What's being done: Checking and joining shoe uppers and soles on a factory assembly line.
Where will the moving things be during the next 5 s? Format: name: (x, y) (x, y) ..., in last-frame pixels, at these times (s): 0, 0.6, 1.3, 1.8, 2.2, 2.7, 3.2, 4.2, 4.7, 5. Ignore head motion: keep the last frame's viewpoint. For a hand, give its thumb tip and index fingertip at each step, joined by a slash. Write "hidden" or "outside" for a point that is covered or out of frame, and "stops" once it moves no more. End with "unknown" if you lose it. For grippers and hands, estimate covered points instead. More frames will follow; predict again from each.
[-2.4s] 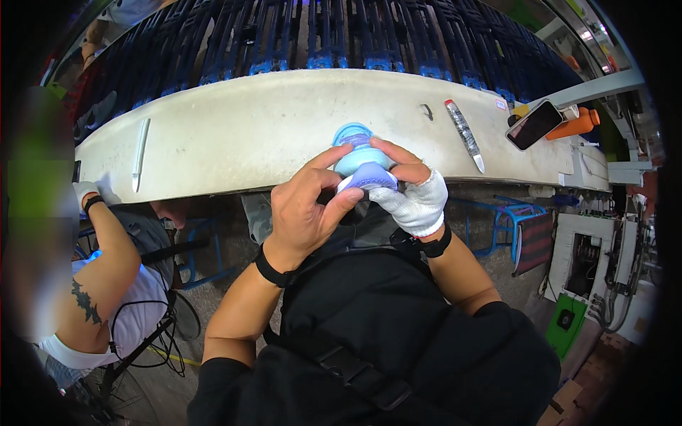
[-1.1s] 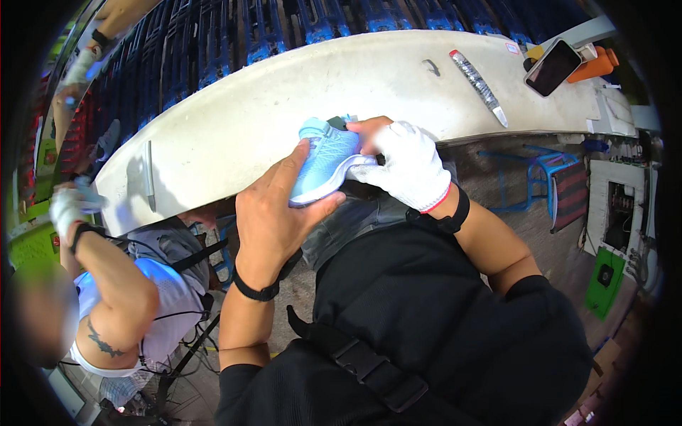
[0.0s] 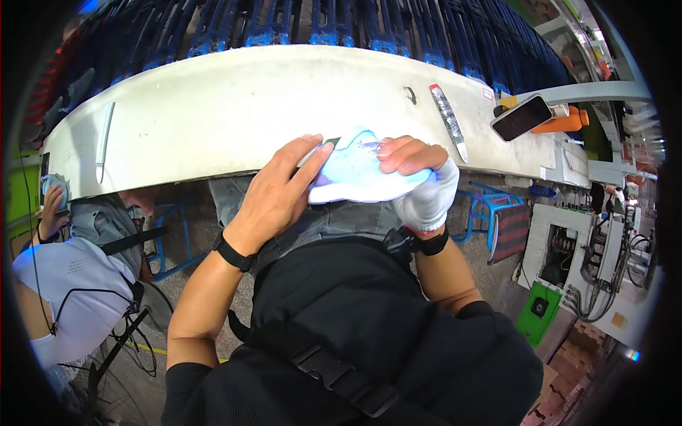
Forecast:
light blue shoe upper: (360, 165) (302, 106) (390, 119) (346, 140) (311, 174) (303, 164) (279, 146) hidden hidden hidden
white and purple shoe sole: (368, 193) (350, 98) (409, 111) (360, 171) (315, 203) (311, 194) (301, 156) hidden hidden hidden
left hand: (308, 182)/(324, 149) (313, 143)/(295, 87) (377, 145)/(376, 101) (318, 191)/(360, 111) (318, 212)/(310, 162) (301, 249)/(275, 162) (259, 167)/(244, 121) (216, 133)/(211, 137) (237, 116)/(225, 106) (242, 102)/(229, 85)
right hand: (412, 195)/(402, 169) (363, 79)/(348, 59) (430, 96)/(401, 87) (353, 182)/(376, 137) (324, 181)/(329, 134) (341, 203)/(334, 126) (322, 147)/(331, 126) (384, 118)/(397, 123) (396, 124)/(402, 136) (392, 105)/(400, 117)

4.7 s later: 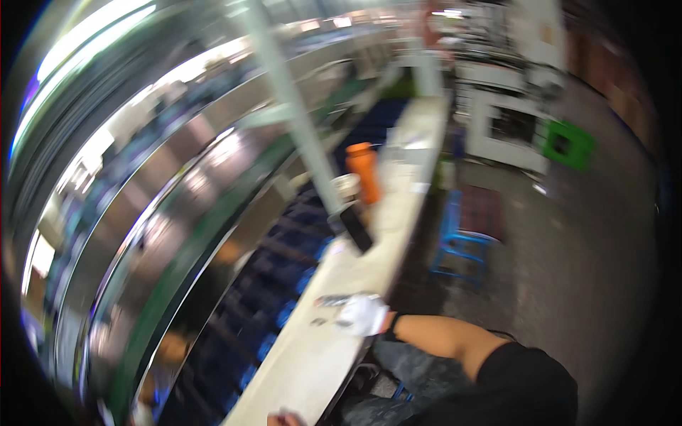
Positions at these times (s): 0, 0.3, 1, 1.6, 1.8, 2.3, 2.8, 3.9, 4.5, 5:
left hand: (285, 408)/(275, 409) (277, 402)/(265, 400) (336, 326)/(319, 315) (289, 356)/(278, 357) (274, 386)/(267, 390) (276, 411)/(277, 416) (280, 415)/(282, 420) (199, 425)/(176, 416) (247, 405)/(235, 399) (273, 367)/(264, 363)
right hand: (337, 329)/(349, 325) (324, 325)/(337, 320) (336, 333)/(325, 322) (324, 354)/(302, 337) (361, 351)/(349, 334) (333, 342)/(329, 332) (335, 345)/(340, 338) (323, 352)/(332, 346) (326, 355)/(333, 350) (323, 350)/(332, 343)

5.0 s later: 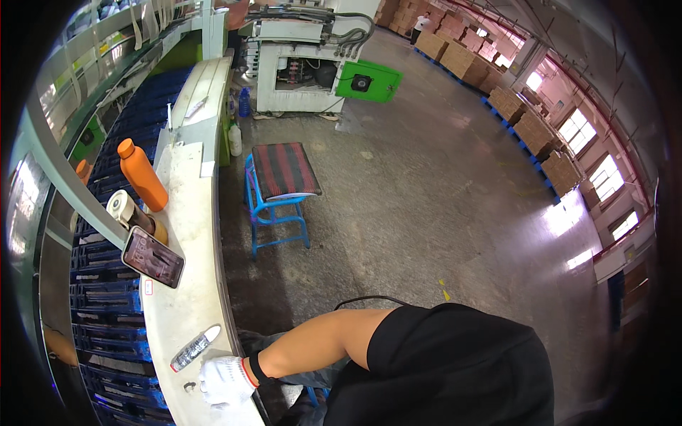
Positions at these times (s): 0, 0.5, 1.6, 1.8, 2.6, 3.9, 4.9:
left hand: outside outside outside outside (181, 418)/(167, 415) outside outside
right hand: (221, 406)/(221, 393) (216, 396)/(216, 385) (201, 391)/(196, 384) (196, 391)/(192, 382) (193, 368)/(192, 357) unknown

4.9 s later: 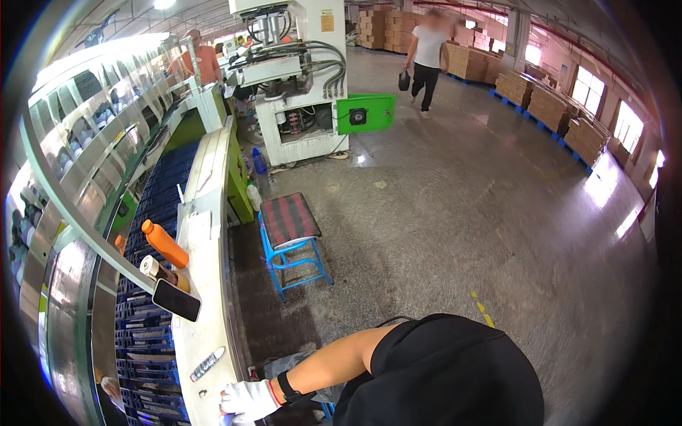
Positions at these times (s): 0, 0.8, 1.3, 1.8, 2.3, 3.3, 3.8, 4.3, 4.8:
white and purple shoe sole: (227, 419) hidden hidden outside outside outside outside outside outside
right hand: (239, 421)/(231, 411) outside outside outside outside outside outside outside (226, 410)/(236, 418)

